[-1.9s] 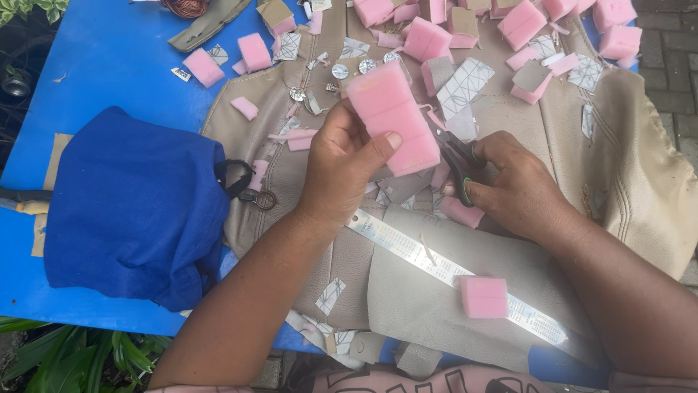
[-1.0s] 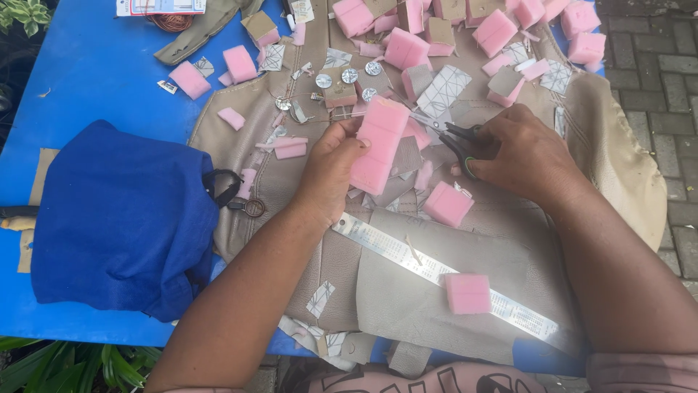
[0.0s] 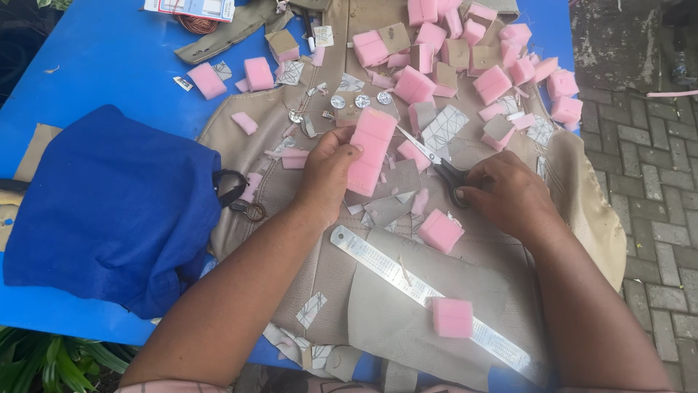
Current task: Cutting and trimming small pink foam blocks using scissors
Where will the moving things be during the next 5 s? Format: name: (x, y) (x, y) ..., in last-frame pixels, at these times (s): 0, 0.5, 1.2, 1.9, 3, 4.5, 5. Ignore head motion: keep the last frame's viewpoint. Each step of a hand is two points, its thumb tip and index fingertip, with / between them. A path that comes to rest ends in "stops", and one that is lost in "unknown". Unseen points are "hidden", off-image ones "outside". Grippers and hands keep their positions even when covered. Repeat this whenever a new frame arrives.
long pink foam block: (370, 151) (375, 156) (374, 158) (410, 160) (416, 149) (420, 166) (412, 139)
black-handled scissors: (442, 166) (454, 182) stops
small grey leather rectangle: (395, 181) (395, 181) (424, 182) (423, 182) (425, 169) (434, 183) (432, 162)
left hand: (368, 150)/(367, 131) (370, 155)/(370, 137) (372, 157)/(369, 136) (406, 157)/(413, 141) (415, 162)/(429, 136) (427, 187)/(430, 167) (419, 175)/(432, 151)
right hand: (467, 189)/(473, 182) (414, 217)/(410, 193) (459, 182)/(467, 166) (441, 163)/(442, 154) (444, 143)/(444, 141) (438, 154)/(434, 153) (430, 159)/(427, 123)

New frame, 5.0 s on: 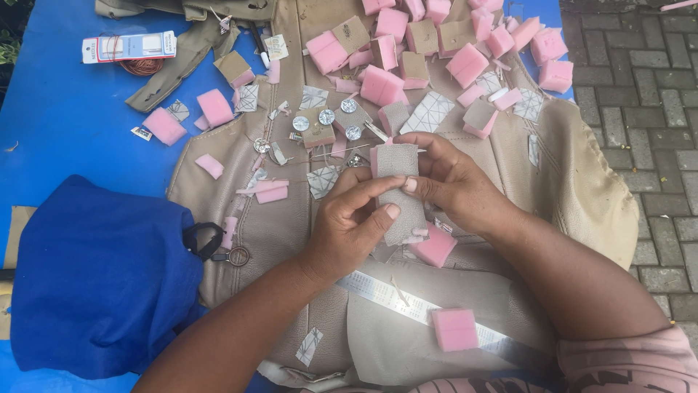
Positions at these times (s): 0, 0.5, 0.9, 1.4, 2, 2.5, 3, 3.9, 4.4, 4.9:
long pink foam block: (377, 164) (373, 167) (402, 194) (393, 188) (387, 212) (354, 189) (353, 185) (375, 207) stops
black-handled scissors: (378, 133) (378, 133) (378, 133) (378, 133) (378, 133) (421, 174) (427, 140) (436, 202) (431, 205) (429, 207)
small grey leather rectangle: (398, 193) (375, 168) (394, 181) hidden hidden hidden hidden hidden hidden hidden
left hand: (389, 205)/(398, 176) (380, 196)/(367, 151) (357, 180)/(371, 156) (379, 199)/(377, 177) (385, 214)/(386, 202) (362, 172)/(367, 157) (362, 175)/(361, 169) (385, 217)/(390, 193) (384, 217)/(386, 199) (385, 217)/(386, 201)
right hand: (401, 181)/(392, 139) (407, 220)/(389, 140) (401, 200)/(403, 176) (421, 178)/(420, 154) (421, 183)/(412, 177) (446, 195)/(459, 185) (475, 165)/(478, 161) (481, 243)/(478, 210) (476, 242)/(473, 214) (470, 242)/(472, 217)

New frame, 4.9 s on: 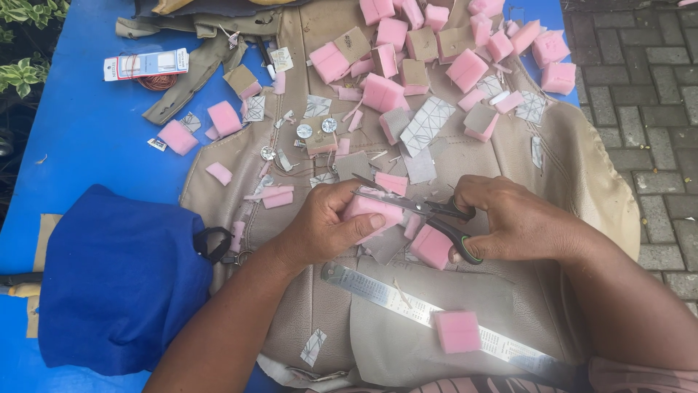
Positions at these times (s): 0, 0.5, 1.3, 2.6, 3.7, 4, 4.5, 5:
long pink foam block: (373, 213) (375, 215) (379, 223) (379, 226) (382, 231) (382, 230) (390, 217) (397, 186)
black-handled scissors: (425, 210) (422, 212) (417, 216) (414, 210) (408, 211) (411, 210) (435, 170) (441, 175)
left hand: (383, 220)/(385, 204) (384, 223)/(384, 213) (388, 221)/(377, 230) (380, 206)/(372, 218) (388, 212)/(369, 230) (383, 210)/(373, 225) (395, 226)/(397, 203) (392, 221)/(412, 234)
right hand: (471, 245)/(472, 220) (466, 248)/(468, 221) (444, 249)/(453, 222) (430, 254)/(449, 222) (420, 254)/(441, 218) (430, 245)/(451, 221) (451, 209)/(476, 179) (475, 203)/(485, 169)

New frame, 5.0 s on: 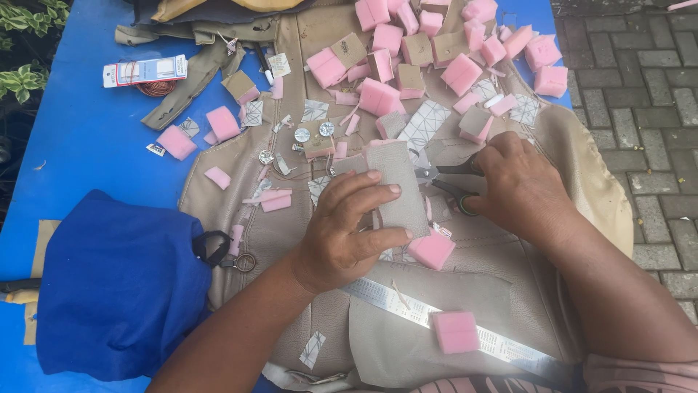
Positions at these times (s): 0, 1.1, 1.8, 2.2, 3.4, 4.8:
long pink foam block: (393, 188) (416, 191) (391, 215) (388, 222) (386, 210) (395, 209)
small grey leather rectangle: (395, 188) (425, 194) (418, 228) (438, 191) (418, 220) (413, 235)
left hand: (388, 222)/(407, 235) (410, 261)/(421, 263) (410, 253)/(403, 199) (385, 221)/(393, 196) (407, 244)/(401, 184) (399, 228)/(408, 204)
right hand: (471, 204)/(479, 171) (437, 212)/(433, 168) (425, 221)/(422, 213) (460, 194)/(456, 174) (435, 219)/(431, 211) (428, 223)/(430, 190)

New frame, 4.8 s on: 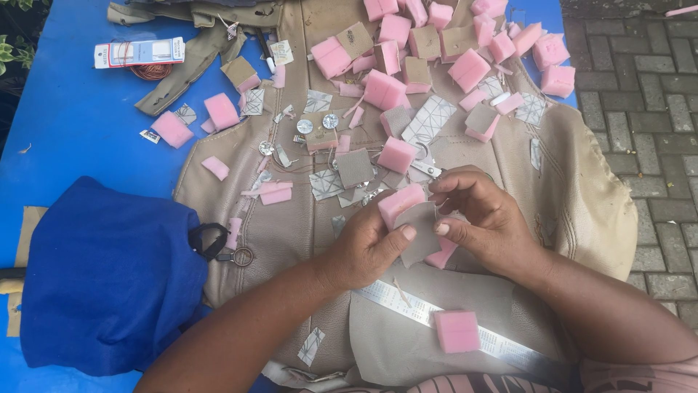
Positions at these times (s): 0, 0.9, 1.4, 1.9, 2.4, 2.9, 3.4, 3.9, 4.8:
long pink foam block: (401, 205) (425, 181) (400, 213) (405, 215) (400, 212) (421, 200) (421, 194) (418, 194) (411, 224)
small grey leather rectangle: (419, 233) (419, 203) (419, 209) (427, 213) (421, 210) (419, 194) (422, 191) (418, 204) (412, 244)
left hand: (405, 225)/(414, 201) (377, 197)/(386, 182) (392, 226)/(405, 181) (411, 239)/(411, 183) (411, 233)/(406, 183) (383, 209)/(396, 180) (382, 212)/(397, 179) (389, 200)/(396, 180) (419, 239)/(413, 218)
right hand: (434, 221)/(437, 187) (439, 209)/(439, 156) (421, 229)/(421, 208) (426, 239)/(425, 223) (418, 236)/(418, 218) (437, 215)/(438, 188) (446, 206)/(448, 165) (443, 215)/(442, 176) (434, 236)/(429, 203)

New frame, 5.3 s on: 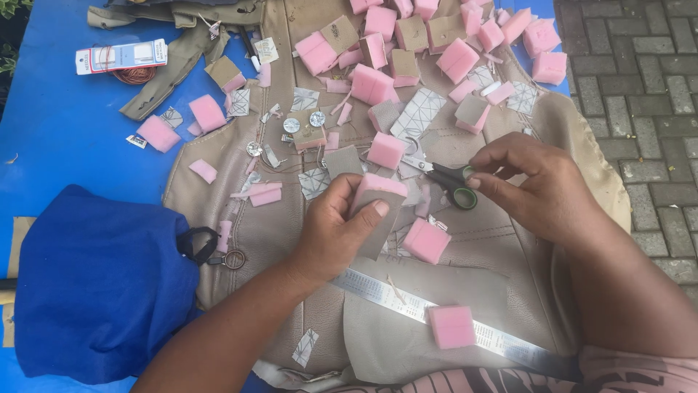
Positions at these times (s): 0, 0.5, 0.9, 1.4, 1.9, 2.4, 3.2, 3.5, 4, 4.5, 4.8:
long pink foam block: (377, 193) (344, 165) (337, 161) (355, 183) (358, 188) (354, 189) (360, 196) (356, 196) (359, 201) (366, 205) (370, 207)
black-handled scissors: (438, 171) (445, 172) (449, 170) (420, 204) (415, 208) (417, 208) (413, 213) (405, 212) (400, 214) (407, 202) (418, 186)
small grey leather rectangle: (376, 222) (343, 198) (336, 197) (356, 214) (357, 221) (355, 224) (355, 230) (352, 231) (352, 235) (361, 233) (370, 232)
left hand: (381, 206)/(378, 194) (345, 178)/(344, 157) (343, 175)/(347, 159) (366, 199)/(363, 182) (369, 201)/(337, 210) (366, 197)/(330, 207) (369, 204)/(358, 206) (370, 204)/(369, 199) (368, 199)/(358, 212) (379, 210)/(382, 201) (382, 227)/(384, 197)
right hand: (472, 180)/(476, 167) (474, 193)/(485, 184) (502, 193)/(507, 187) (471, 249)/(456, 208) (468, 255)/(463, 214) (465, 239)/(470, 218) (455, 243)/(460, 219) (440, 255)/(460, 221) (427, 247)/(450, 223) (428, 241)/(449, 222) (443, 234)/(453, 205)

